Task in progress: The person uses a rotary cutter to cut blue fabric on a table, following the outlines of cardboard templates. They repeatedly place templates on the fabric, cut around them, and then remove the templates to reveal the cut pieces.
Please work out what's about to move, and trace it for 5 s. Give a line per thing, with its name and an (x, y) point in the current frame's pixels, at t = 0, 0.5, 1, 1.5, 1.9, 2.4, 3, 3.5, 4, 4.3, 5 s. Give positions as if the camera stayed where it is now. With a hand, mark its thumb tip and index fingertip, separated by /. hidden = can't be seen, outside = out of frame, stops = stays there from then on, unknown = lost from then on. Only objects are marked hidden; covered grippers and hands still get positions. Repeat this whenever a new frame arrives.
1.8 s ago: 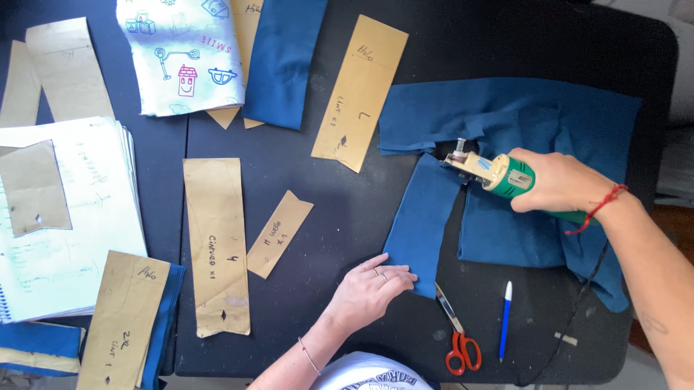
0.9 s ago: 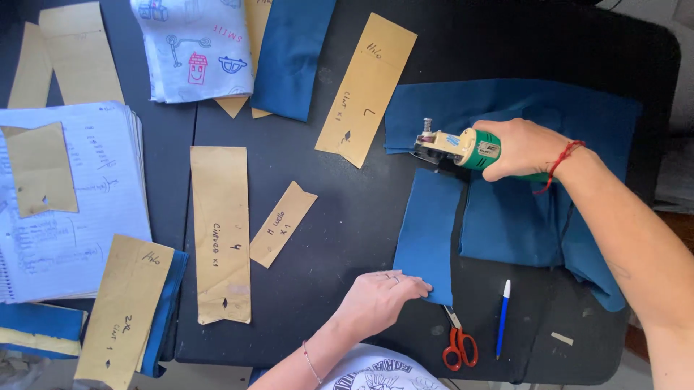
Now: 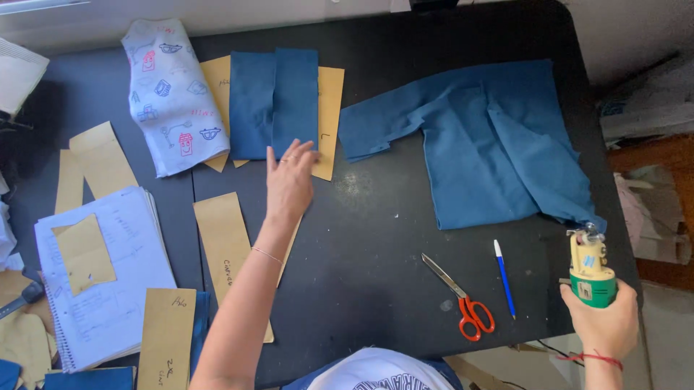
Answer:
cut blue fabric strip: (296, 100) (276, 88) (285, 116) stops
large blue fabric piece: (493, 141) (493, 141) (490, 138) (473, 152) (468, 206) (468, 202) (461, 207) stops
blue pen with white cap: (505, 278) (505, 278) (502, 267) (523, 220) (539, 267) (382, 279) (428, 306) (404, 302) (421, 300) (432, 301) (385, 291)
small narrow cardboard template marked M cuello: (284, 246) (284, 246) (284, 246) (284, 246) (284, 246) (284, 246) (284, 246) (284, 246) (287, 237) (306, 238) (366, 286)
long cardboard template marked L: (327, 122) (308, 102) (307, 129) stops
left hand: (297, 171)/(320, 161) (310, 156)/(307, 129) (358, 134)/(340, 129) (334, 173)/(330, 174) (333, 318)/(330, 325) (357, 318)/(345, 311) (358, 348)/(352, 343) (297, 345)/(293, 345) (277, 275)/(252, 263) (285, 274)/(273, 276) (292, 299)/(288, 285)
right hand: (563, 289)/(603, 285) (553, 282)/(609, 286) (501, 277)/(508, 278) (521, 222)/(514, 211) (537, 265)/(518, 258) (386, 287)/(383, 278) (412, 296)/(404, 294) (386, 282)/(380, 289) (401, 280)/(400, 289) (412, 283)/(413, 290) (370, 305)/(369, 297)

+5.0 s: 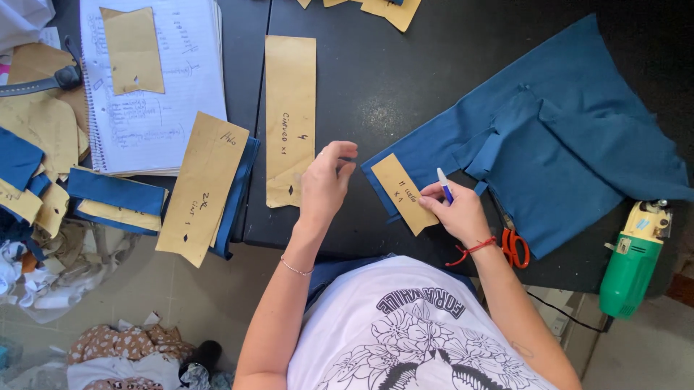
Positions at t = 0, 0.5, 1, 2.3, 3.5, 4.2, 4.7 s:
blue pen with white cap: (447, 191) (396, 140) (390, 153) (381, 147) (388, 139) (391, 153) (445, 158)
small narrow cardboard template marked M cuello: (404, 194) (352, 135) (336, 114) stops
short wide cardboard template marked T2: (132, 50) (132, 50) (132, 50) (335, 147) (327, 143) stops
long cardboard template marked T2: outside outside outside outside outside (283, 118) (355, 150)
left hand: (353, 167)/(355, 150) (307, 206)/(295, 199) (256, 185)/(253, 187) (264, 90)/(260, 75) outside (222, 63)/(224, 66) (246, 157)/(267, 140)
right hand: (422, 202)/(423, 194) (360, 145)/(365, 136) (368, 154)/(358, 148) (346, 150)/(357, 141) (361, 138)/(357, 127) (359, 157)/(363, 150) (420, 153)/(427, 153)

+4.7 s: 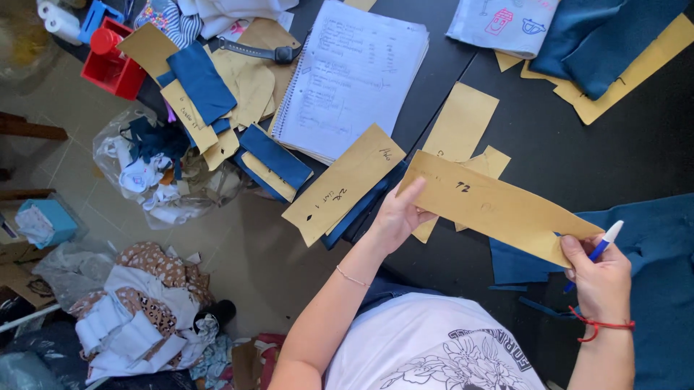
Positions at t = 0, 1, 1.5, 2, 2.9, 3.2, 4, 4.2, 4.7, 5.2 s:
blue pen with white cap: (594, 255) (509, 255) (425, 214) (422, 236) (470, 223) (463, 226) (473, 224) (493, 222) (584, 300) (556, 289)
short wide cardboard template marked T2: (468, 189) (468, 189) (468, 189) (468, 189) (464, 187) (464, 189) (463, 189) (473, 197) (566, 261) (540, 259)
long cardboard template marked T2: (499, 208) (340, 187) stops
spiral notebook: (349, 82) (349, 82) (349, 82) (349, 82) (346, 86) (349, 87) (356, 73) (360, 70) stops
left hand: (423, 179)/(434, 170) (256, 279)/(242, 273) (207, 205)/(205, 199) (239, 175)/(240, 173) (278, 136)/(271, 119) (283, 130)/(277, 117) (281, 105)/(270, 77) (290, 123)/(280, 91) (422, 221)/(437, 213) (469, 231)/(484, 224)
right hand: (566, 238)/(574, 241) (509, 230)/(471, 225) (393, 197)/(406, 203) (390, 210)/(398, 206) (454, 214)/(477, 205) (452, 212)/(472, 204) (452, 213)/(484, 204) (477, 215)/(502, 207) (585, 283)/(597, 283) (550, 275)/(557, 271)

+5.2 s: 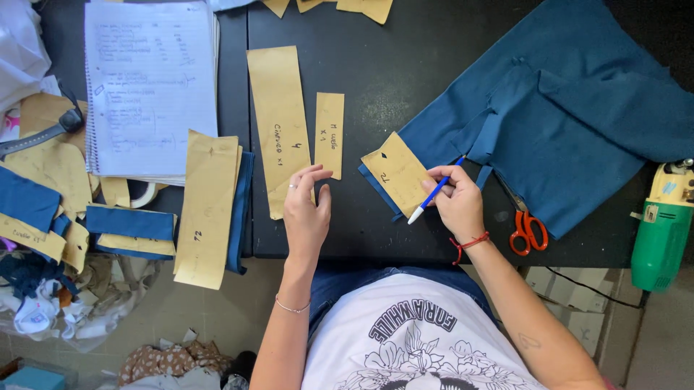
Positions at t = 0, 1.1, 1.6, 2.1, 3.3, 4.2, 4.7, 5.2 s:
green and cream electric rotary cutter: (665, 225) (665, 225) (665, 225) (665, 225) (665, 225) (665, 225) (665, 225) (670, 211)
blue pen with white cap: (437, 190) (394, 129) (390, 107) (499, 106) (425, 187) (425, 163) (468, 224) (495, 213)
short wide cardboard template marked T2: (400, 174) (353, 71) stops
small cardboard template marked M puño: outside outside outside outside (398, 172) (395, 172) (403, 173) (397, 184)
left hand: (324, 188)/(330, 175) outside outside outside (390, 180)/(403, 163) (406, 198)/(406, 160) (403, 202)/(404, 165) (355, 183)/(360, 171)
right hand: (425, 181)/(430, 173) (380, 125)/(389, 111) (377, 104)/(383, 88) (489, 85)/(499, 74) (409, 179)/(427, 163) (412, 155)/(407, 145) (453, 205)/(446, 201) (647, 224)/outside

